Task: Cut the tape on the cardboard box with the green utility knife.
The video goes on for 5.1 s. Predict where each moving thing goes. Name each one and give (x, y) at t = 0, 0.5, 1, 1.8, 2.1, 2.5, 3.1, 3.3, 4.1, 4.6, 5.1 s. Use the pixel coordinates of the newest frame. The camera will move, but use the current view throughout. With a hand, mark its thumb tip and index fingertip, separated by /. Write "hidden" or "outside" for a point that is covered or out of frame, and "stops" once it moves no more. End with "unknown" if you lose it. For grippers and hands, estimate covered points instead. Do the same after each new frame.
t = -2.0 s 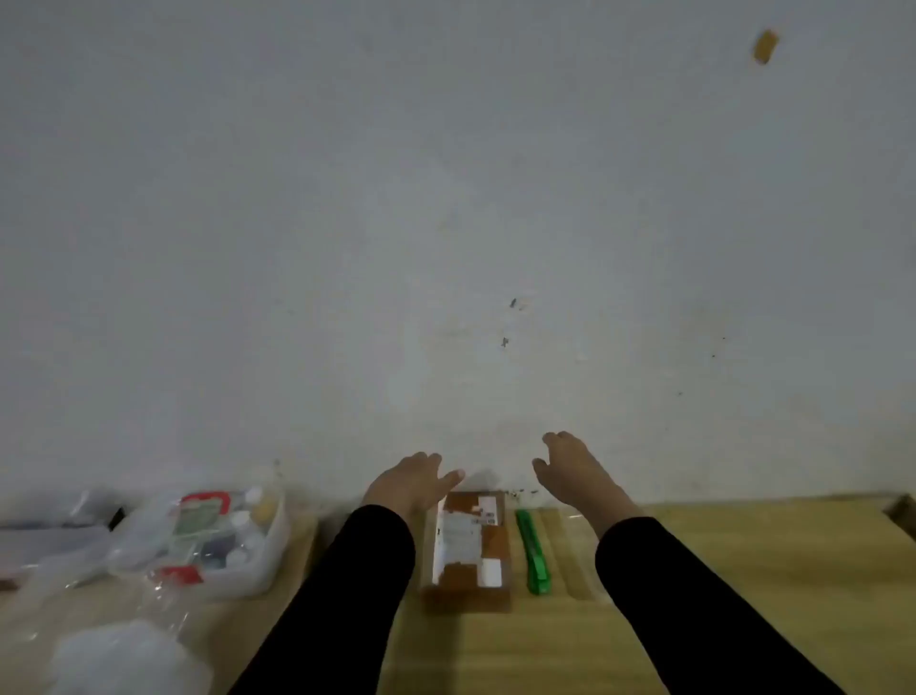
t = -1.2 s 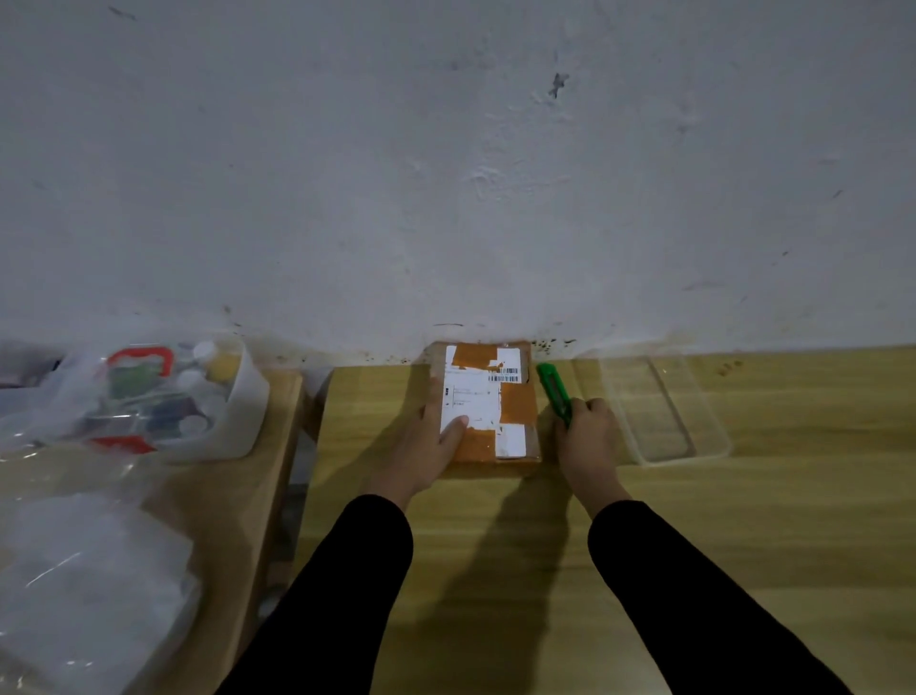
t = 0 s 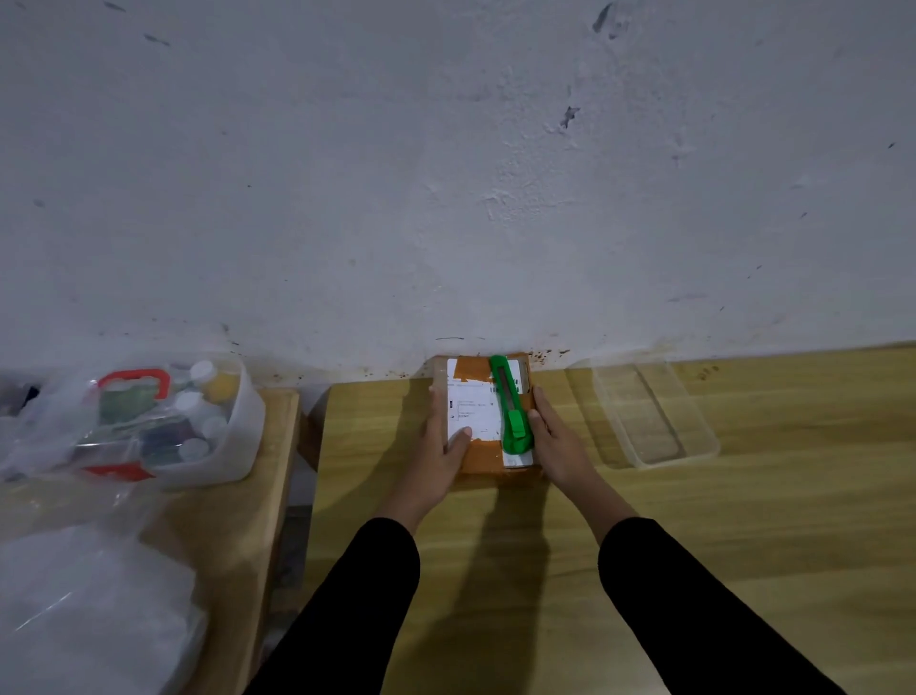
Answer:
cardboard box with white label: (482, 416) (509, 494) (541, 573) (502, 523) (493, 508) (487, 501) (484, 497) (484, 498) (492, 506) (496, 514) (498, 511)
green utility knife: (510, 406) (539, 486) (575, 549) (608, 487) (589, 484) (568, 468) (564, 460) (562, 460) (585, 496) (627, 557) (618, 504)
left hand: (470, 426)/(435, 381) (492, 505)/(449, 453) (523, 600)/(475, 544) (474, 531)/(420, 503) (445, 502)/(404, 464) (441, 492)/(405, 455) (440, 491)/(406, 455) (441, 491)/(407, 455) (443, 493)/(404, 459) (444, 496)/(406, 460) (474, 485)/(445, 435)
right hand: (532, 407)/(538, 381) (559, 479)/(560, 443) (553, 553)/(592, 504) (597, 503)/(603, 450) (589, 486)/(585, 447) (572, 471)/(565, 435) (573, 458)/(562, 425) (573, 456)/(556, 425) (593, 488)/(568, 467) (637, 541)/(614, 508) (625, 501)/(609, 466)

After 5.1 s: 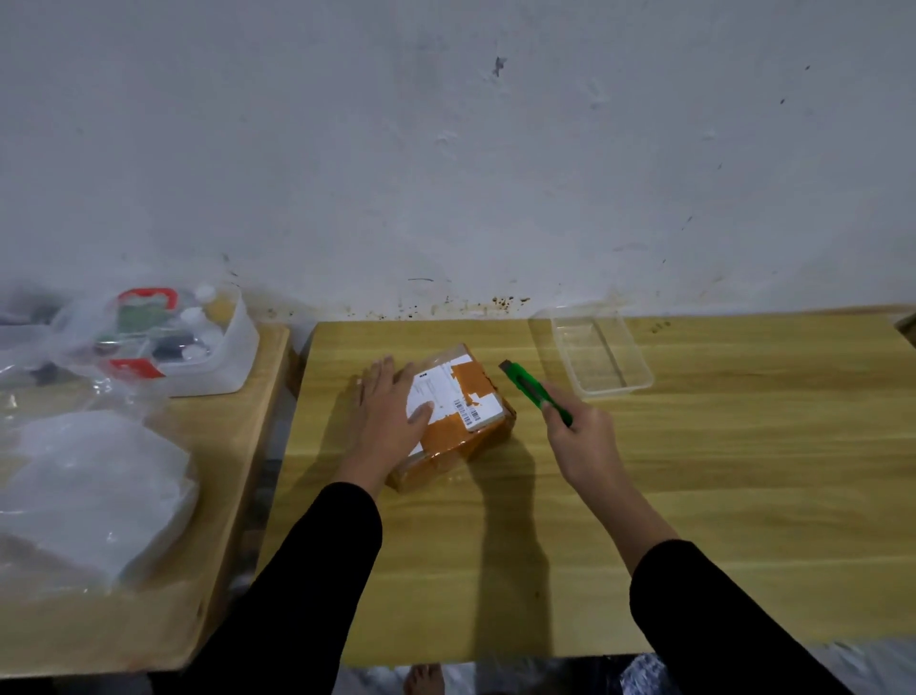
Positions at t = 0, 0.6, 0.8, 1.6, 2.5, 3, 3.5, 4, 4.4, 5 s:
cardboard box with white label: (444, 410) (462, 413) (465, 417) (472, 415) (465, 419) (457, 380) (443, 384) stops
green utility knife: (534, 391) (544, 384) (543, 393) (542, 420) (544, 385) (531, 360) (531, 374) (513, 366) (510, 367) (517, 390)
left hand: (428, 395)/(408, 355) (457, 411)/(412, 375) (459, 419)/(414, 384) (464, 416)/(421, 383) (465, 386)/(452, 346) (439, 360)/(410, 333) (423, 394)/(381, 369) stops
right hand: (549, 402)/(540, 377) (557, 397)/(551, 370) (557, 404)/(553, 378) (559, 428)/(543, 422) (557, 393)/(552, 370) (545, 370)/(539, 350) (544, 384)/(541, 360) (528, 374)/(517, 361) (526, 375)/(519, 378) (530, 408)/(526, 396)

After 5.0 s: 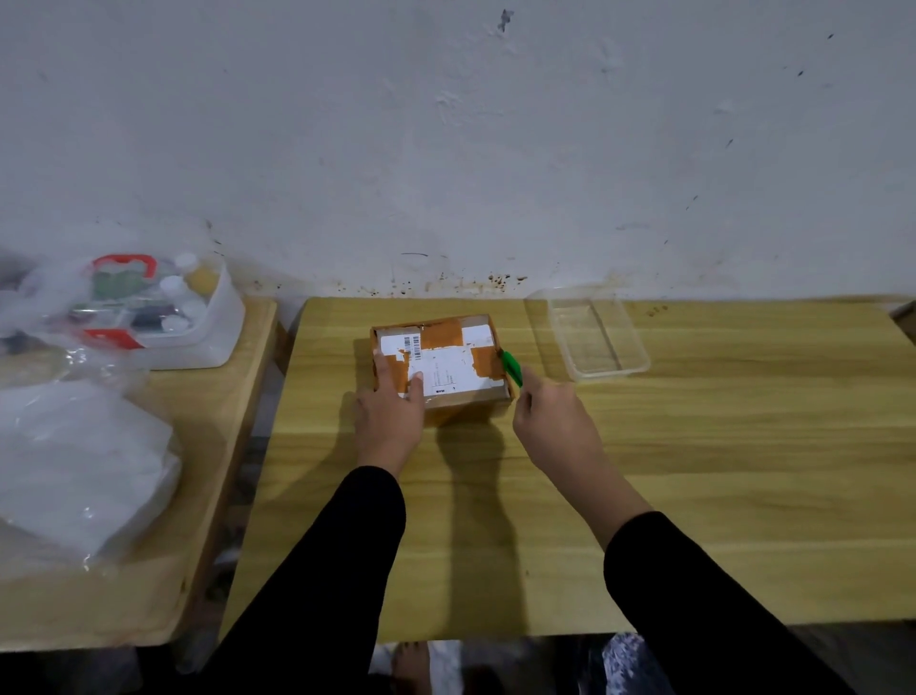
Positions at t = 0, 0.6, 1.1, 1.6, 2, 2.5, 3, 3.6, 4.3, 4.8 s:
cardboard box with white label: (439, 364) (439, 366) (438, 366) (437, 365) (436, 365) (439, 365) (439, 366) (419, 359) (415, 350) (415, 350)
green utility knife: (512, 368) (525, 403) (532, 388) (514, 360) (509, 377) (547, 415) (538, 378) (519, 345) (504, 325) (505, 327)
left hand: (416, 370)/(375, 346) (416, 370)/(374, 347) (415, 372)/(372, 348) (416, 373)/(373, 348) (415, 373)/(370, 349) (416, 371)/(373, 345) (399, 387)/(367, 363) (359, 358)/(345, 350) (351, 331)/(349, 319) (352, 331)/(349, 319)
right hand: (525, 387)/(521, 374) (546, 426)/(538, 400) (550, 411)/(543, 379) (528, 378)/(517, 366) (522, 394)/(515, 389) (562, 438)/(560, 402) (547, 395)/(556, 368) (521, 364)/(527, 329) (502, 331)/(511, 307) (508, 326)/(516, 310)

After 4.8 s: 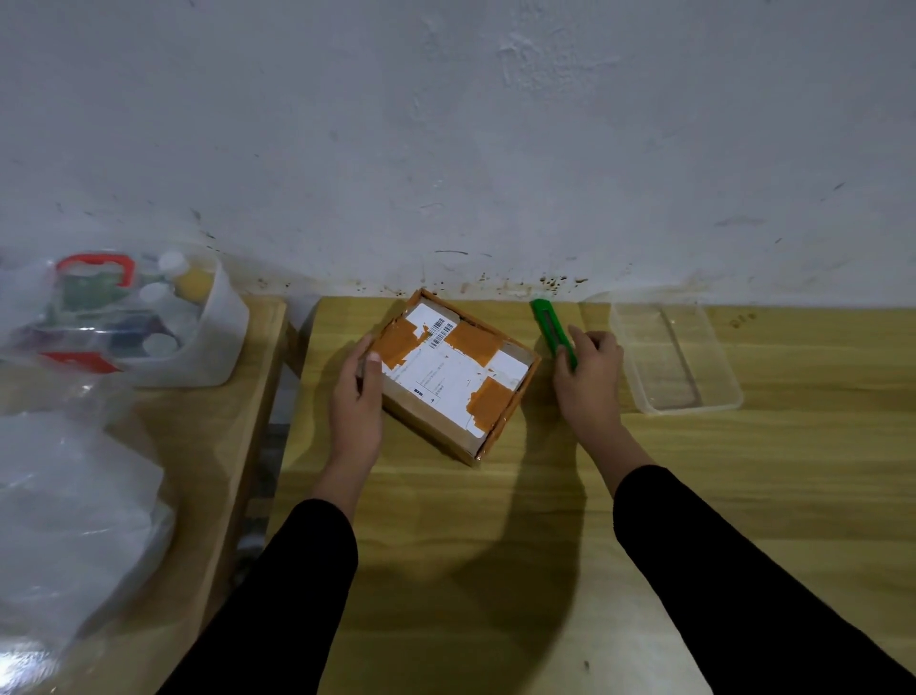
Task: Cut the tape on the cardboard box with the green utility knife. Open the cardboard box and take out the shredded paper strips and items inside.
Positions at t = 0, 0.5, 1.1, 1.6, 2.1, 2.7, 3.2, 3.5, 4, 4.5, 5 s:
cardboard box with white label: (451, 375) (447, 383) (466, 467) (440, 464) (439, 477) (440, 478) (440, 499) (442, 469) (453, 446) (465, 448) (462, 449)
shredded paper strips: hidden hidden hidden hidden hidden hidden (447, 482) (447, 482) (447, 482) (447, 482) (467, 484)
left hand: (375, 355)/(371, 336) (414, 401)/(365, 372) (383, 502)/(373, 479) (342, 422)/(332, 405) (352, 486)/(340, 451) (353, 483)/(346, 448) (360, 483)/(354, 454) (359, 484)/(351, 449) (364, 473)/(356, 437) (383, 463)/(363, 428) (456, 532)/(444, 408)
right hand: (565, 345)/(574, 323) (505, 341)/(493, 326) (533, 479)/(539, 454) (524, 461)/(523, 430) (476, 528)/(464, 500) (471, 528)/(466, 523) (474, 463)/(469, 451) (456, 346)/(453, 324) (487, 378)/(510, 322) (525, 401)/(541, 352) (475, 523)/(465, 413)

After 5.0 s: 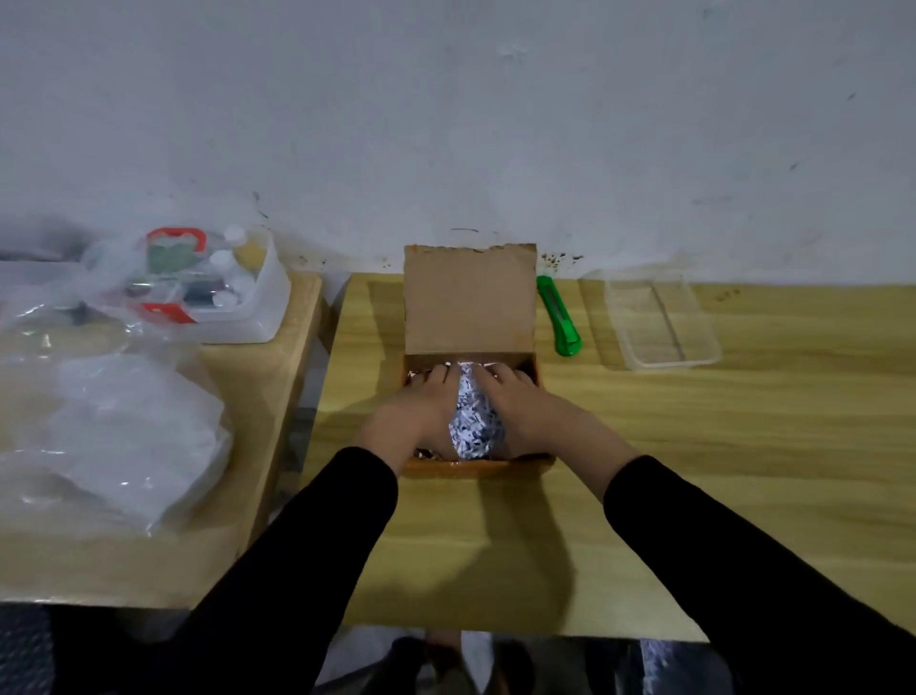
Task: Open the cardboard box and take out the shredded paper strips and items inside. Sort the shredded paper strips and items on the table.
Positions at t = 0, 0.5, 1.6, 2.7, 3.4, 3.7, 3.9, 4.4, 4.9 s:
shredded paper strips: (475, 418) (471, 417) (472, 408) (821, 457) (788, 438) (812, 445) (806, 442) (818, 442) (808, 437)
left hand: (465, 459)/(456, 358) (464, 446)/(461, 374) (471, 436)/(468, 377) (815, 479)/(809, 417) (732, 397)/(724, 392) (816, 452)/(834, 434) (792, 428)/(780, 409) (810, 437)/(808, 401) (818, 380)/(777, 367)
right hand: (481, 452)/(474, 362) (470, 443)/(463, 372) (472, 419)/(478, 370) (804, 480)/(819, 425) (819, 478)/(821, 433) (823, 465)/(821, 428) (844, 448)/(855, 425) (859, 443)/(855, 422) (845, 434)/(847, 404)

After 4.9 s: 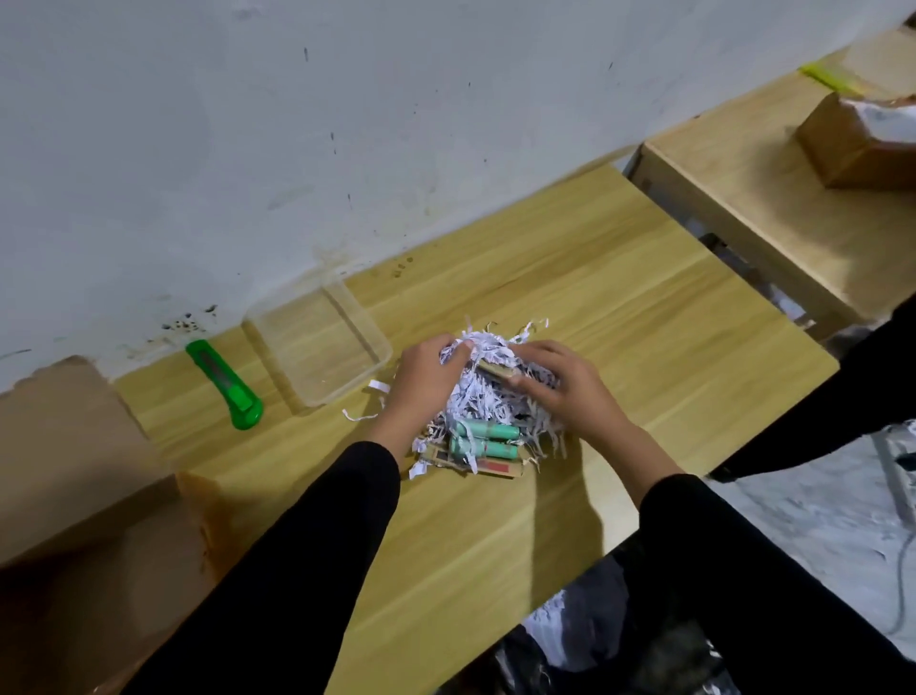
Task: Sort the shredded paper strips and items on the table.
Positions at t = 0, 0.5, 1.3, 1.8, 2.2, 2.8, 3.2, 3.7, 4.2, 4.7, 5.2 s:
bundle of mint tubes and makeup palette: (498, 373) (521, 366) (533, 364) (526, 325) (395, 291) (400, 317) stops
bundle of mint tubes and makeup palette: (482, 449) (482, 449) (482, 449) (482, 449) (482, 449) (482, 449) (482, 456) (489, 459) (511, 467) (504, 321) (454, 296)
left hand: (471, 337)/(451, 331) (455, 325)/(455, 331) (468, 371)/(467, 335) (468, 378)/(463, 343) (464, 386)/(462, 374) (454, 401)/(453, 362) (451, 425)/(450, 392) (454, 432)/(462, 401) (454, 431)/(462, 403) (454, 421)/(445, 378) (469, 374)/(441, 337)
right hand: (512, 376)/(507, 343) (554, 346)/(549, 333) (537, 374)/(535, 348) (507, 337)/(520, 294) (382, 308)/(393, 289) (434, 324)/(442, 310) (488, 452)/(485, 440) (489, 489)/(484, 428) (506, 491)/(507, 440) (490, 340)/(509, 300) (447, 309)/(460, 279)

